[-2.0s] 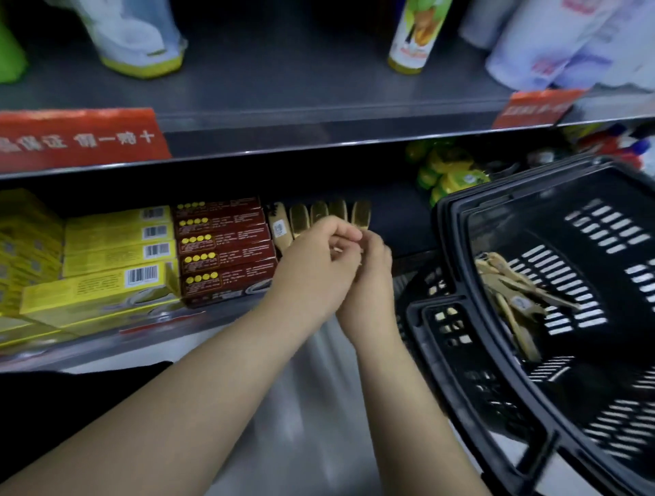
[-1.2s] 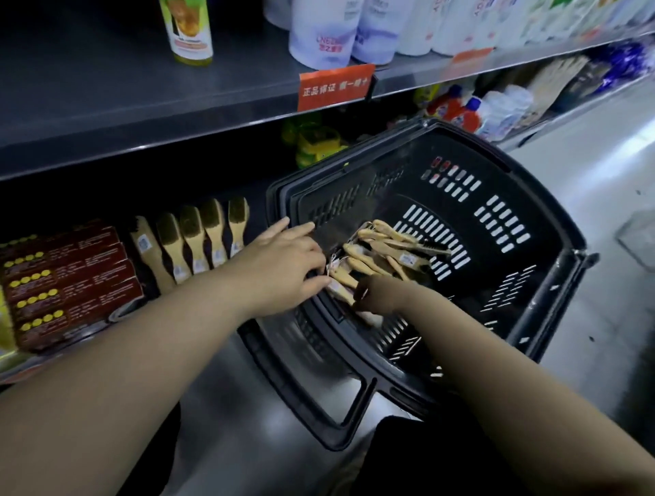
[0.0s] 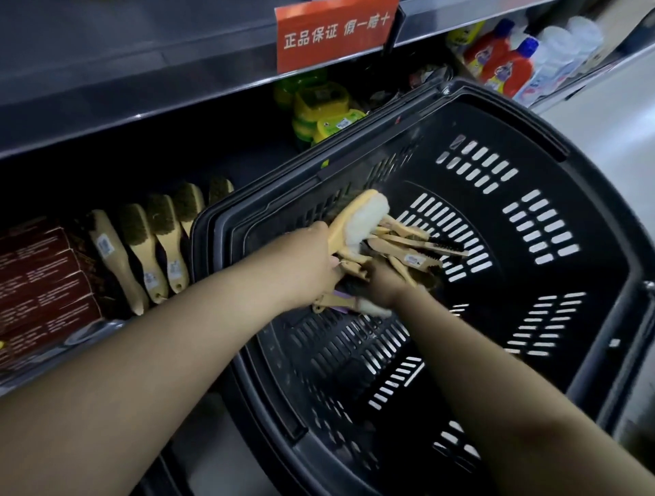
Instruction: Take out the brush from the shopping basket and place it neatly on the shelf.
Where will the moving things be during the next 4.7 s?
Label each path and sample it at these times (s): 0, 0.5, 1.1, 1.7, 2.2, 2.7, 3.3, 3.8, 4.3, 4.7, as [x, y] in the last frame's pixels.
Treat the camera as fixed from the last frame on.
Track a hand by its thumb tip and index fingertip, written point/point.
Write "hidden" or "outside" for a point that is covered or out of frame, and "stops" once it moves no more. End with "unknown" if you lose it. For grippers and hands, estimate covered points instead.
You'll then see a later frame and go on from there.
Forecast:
wooden brush with white fluffy face: [343, 233] [350, 228] [340, 229] [332, 219] [336, 223] [342, 217] [340, 227] [339, 229] [345, 224] [387, 208]
wooden brush with brown bristles: [350, 304] [351, 295] [356, 259] [359, 236] [364, 237] [381, 224] [376, 226] [378, 229] [385, 225] [427, 211]
wooden brush with brown bristles: [374, 284] [374, 284] [374, 284] [373, 279] [372, 277] [425, 289] [401, 250] [404, 247] [427, 248] [488, 264]
wooden brush with brown bristles: [405, 274] [405, 274] [405, 274] [405, 274] [405, 274] hidden hidden hidden [410, 277] [443, 265]
left hand: [339, 255]/[327, 252] [340, 258]/[342, 260] [354, 284]/[351, 258] [344, 263]/[340, 254] [352, 267]/[347, 259] [360, 265]/[360, 258] [374, 290]/[370, 266] [366, 279]/[363, 260] [371, 274]/[368, 259] [412, 260]/[407, 240]
right hand: [347, 288]/[361, 266] [362, 315]/[358, 304] [376, 202]/[369, 221] unknown

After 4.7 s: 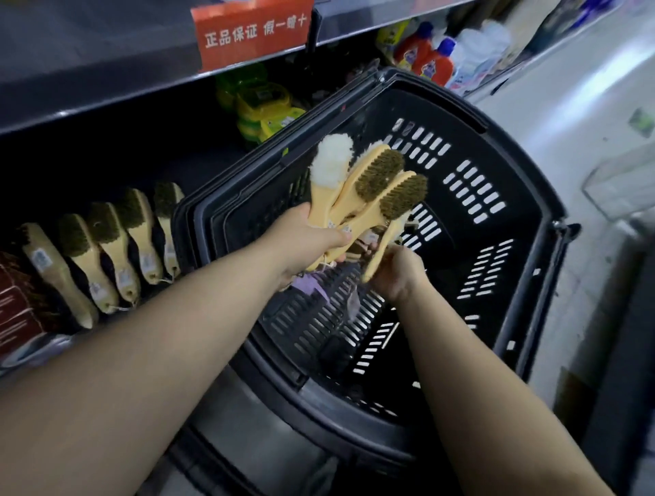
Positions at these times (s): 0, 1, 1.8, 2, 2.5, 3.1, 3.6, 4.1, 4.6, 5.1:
wooden brush with white fluffy face: [324, 194] outside outside outside outside [10, 263] [11, 266] [25, 273] [35, 267] [46, 254]
wooden brush with brown bristles: [355, 192] outside outside outside [8, 243] [43, 229] [44, 231] [64, 243] [66, 237] [113, 223]
wooden brush with brown bristles: [374, 213] outside [48, 276] [20, 252] [47, 247] [82, 237] [84, 237] [222, 201] [211, 204] [203, 201]
wooden brush with brown bristles: [385, 245] [106, 304] [170, 279] [177, 253] [212, 206] [189, 209] [170, 209] [180, 209] stops
left hand: [348, 238]/[343, 221] outside/[38, 310] [62, 315]/[43, 304] [45, 287]/[32, 281] [72, 268]/[57, 265] [92, 261]/[74, 253] [94, 262]/[76, 256] [98, 270]/[91, 271] [103, 262]/[92, 259] [113, 259]/[104, 251]
right hand: [378, 252]/[374, 245] [53, 316]/[54, 309] [158, 294]/[151, 304] [178, 272]/[165, 268] [207, 221]/[214, 221] [192, 231]/[203, 241] [157, 235]/[152, 256] [219, 226]/[208, 222] [215, 225]/[209, 222] [108, 243]/[95, 252]

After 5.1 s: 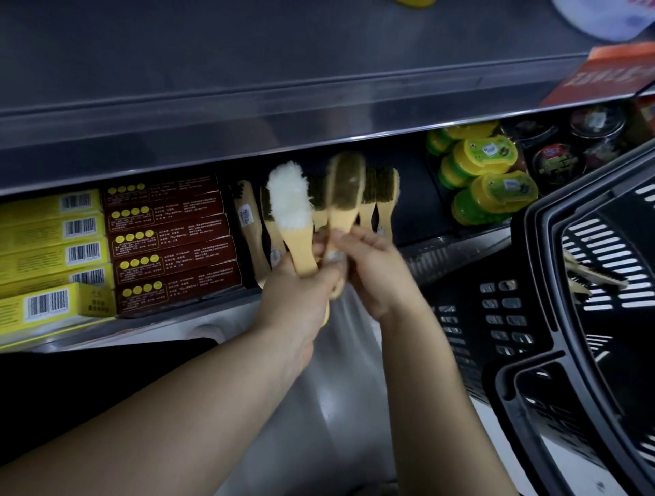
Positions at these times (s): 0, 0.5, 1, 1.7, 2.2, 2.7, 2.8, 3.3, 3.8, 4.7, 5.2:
black shopping basket: [585, 322] [585, 322] [585, 322] [585, 322] [585, 322] [585, 322] [585, 322] [585, 322] outside outside outside
wooden brush with white fluffy face: [298, 233] [299, 231] [314, 234] [325, 221] [425, 210] [427, 199] [430, 200] [437, 196] stops
wooden brush with brown bristles: [342, 217] [409, 210] [409, 210] [410, 200] stops
left hand: [340, 254]/[335, 244] [320, 232]/[330, 249] [331, 235]/[341, 250] [334, 238]/[344, 229] [332, 249]/[345, 242] [329, 259]/[345, 255] [331, 259]/[347, 255] [414, 243]/[440, 242] [582, 304]/[600, 302] [576, 369]/[551, 363] [596, 353]/[589, 346]
right hand: [331, 234]/[317, 238] [403, 229]/[398, 229] [410, 238]/[405, 235] [353, 244]/[333, 248] [416, 235]/[412, 227] [432, 227]/[424, 215] [434, 226]/[421, 217] [402, 242]/[422, 211] [539, 302]/[573, 257] [481, 302]/[477, 305] [473, 320]/[473, 321]

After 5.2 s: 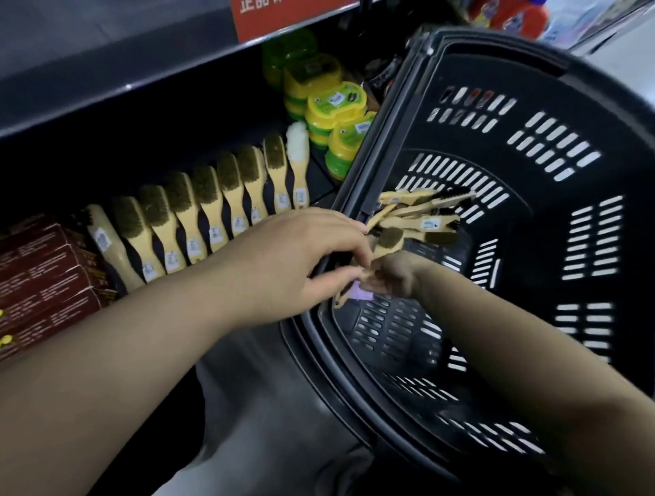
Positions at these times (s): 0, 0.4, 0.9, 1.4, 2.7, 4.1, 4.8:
double-sided wooden brush: [377, 254] [415, 202] [360, 192] [363, 192] [340, 181] [292, 161] [373, 182]
double-sided wooden brush: [346, 289] [346, 289] [346, 289] [359, 273] hidden [321, 157] hidden
flat wooden brush with black bristles: [420, 223] [420, 223] [420, 223] [420, 223] hidden [413, 221] [439, 222]
flat wooden brush with black bristles: [435, 204] [435, 204] [435, 204] [435, 204] [435, 204] [435, 204] [434, 223]
left hand: [367, 267]/[374, 262] [425, 220]/[426, 208] [369, 202]/[384, 208] [375, 204]/[389, 211] [364, 186]/[384, 194] [347, 214]/[332, 181] [410, 210]/[415, 207]
right hand: [362, 269]/[357, 271] [399, 279]/[375, 259] [359, 274]/[363, 277] [369, 266]/[364, 266] [360, 218]/[348, 263] [396, 216]/[389, 220] [425, 239]/[410, 249]

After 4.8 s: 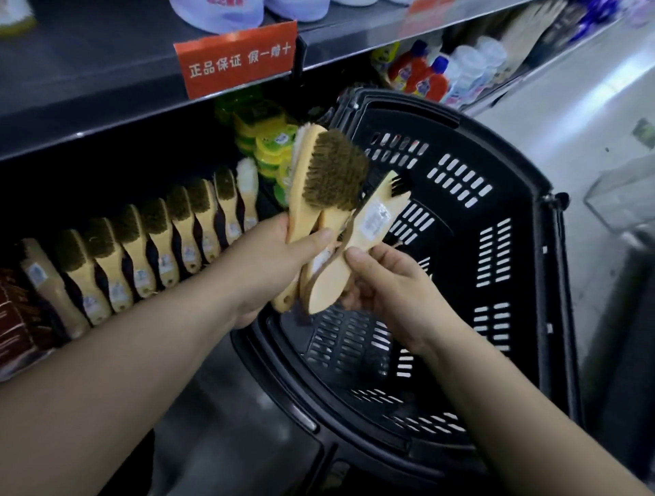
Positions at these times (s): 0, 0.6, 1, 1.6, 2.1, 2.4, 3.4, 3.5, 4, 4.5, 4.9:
double-sided wooden brush: [307, 210] [292, 194] [292, 195] [224, 234] [7, 343] outside outside outside outside outside outside
double-sided wooden brush: [333, 225] [315, 206] [318, 205] [262, 236] [91, 325] outside outside outside outside outside outside
flat wooden brush with black bristles: [358, 240] [341, 210] [342, 211] [298, 228] [116, 283] outside outside outside outside [63, 275] [70, 272]
flat wooden brush with black bristles: [373, 246] [378, 252] [381, 257] [366, 230] [192, 302] [122, 307] [39, 277] [40, 284] [33, 283] [26, 282] [26, 282]
left hand: [337, 232]/[344, 229] [334, 240]/[335, 225] [338, 236]/[335, 220] [290, 256]/[296, 249] [115, 337]/[126, 308] outside outside outside outside outside outside
right hand: [349, 254]/[340, 264] [355, 264]/[356, 260] [356, 266]/[356, 269] [360, 270]/[348, 278] [178, 332]/[142, 350] [108, 340]/[99, 351] [46, 312]/[63, 305] [54, 314]/[67, 306] outside [63, 286]/[77, 293] [67, 284]/[90, 277]

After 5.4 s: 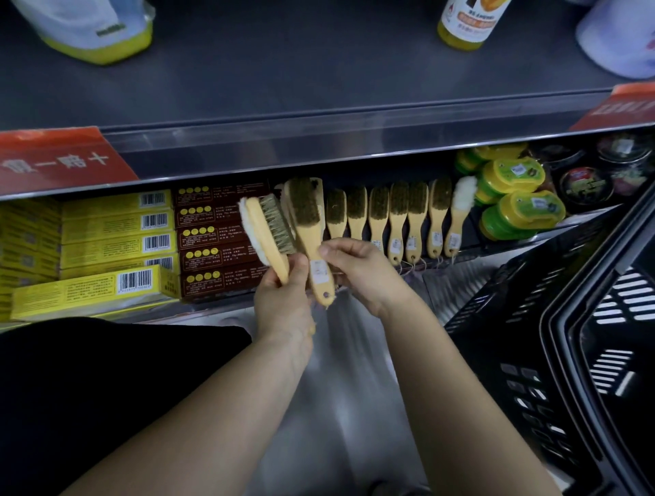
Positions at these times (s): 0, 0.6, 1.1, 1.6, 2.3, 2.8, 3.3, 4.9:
double-sided wooden brush: [271, 245] [277, 256] [315, 256] [356, 228] [364, 229] stops
double-sided wooden brush: [311, 240] [336, 226] stops
left hand: [301, 252]/[303, 253] [280, 256]/[289, 257] [318, 253]/[323, 254] [303, 264]/[309, 255] [533, 312]/[568, 327] [633, 335]/[637, 333] [617, 338]/[590, 335] [585, 318]/[626, 292]
right hand: [318, 249]/[312, 253] [338, 236]/[339, 238] [322, 289]/[313, 274] [359, 249]/[362, 239] [575, 297]/[583, 295] [545, 355]/[541, 358] [533, 315]/[533, 309] unknown

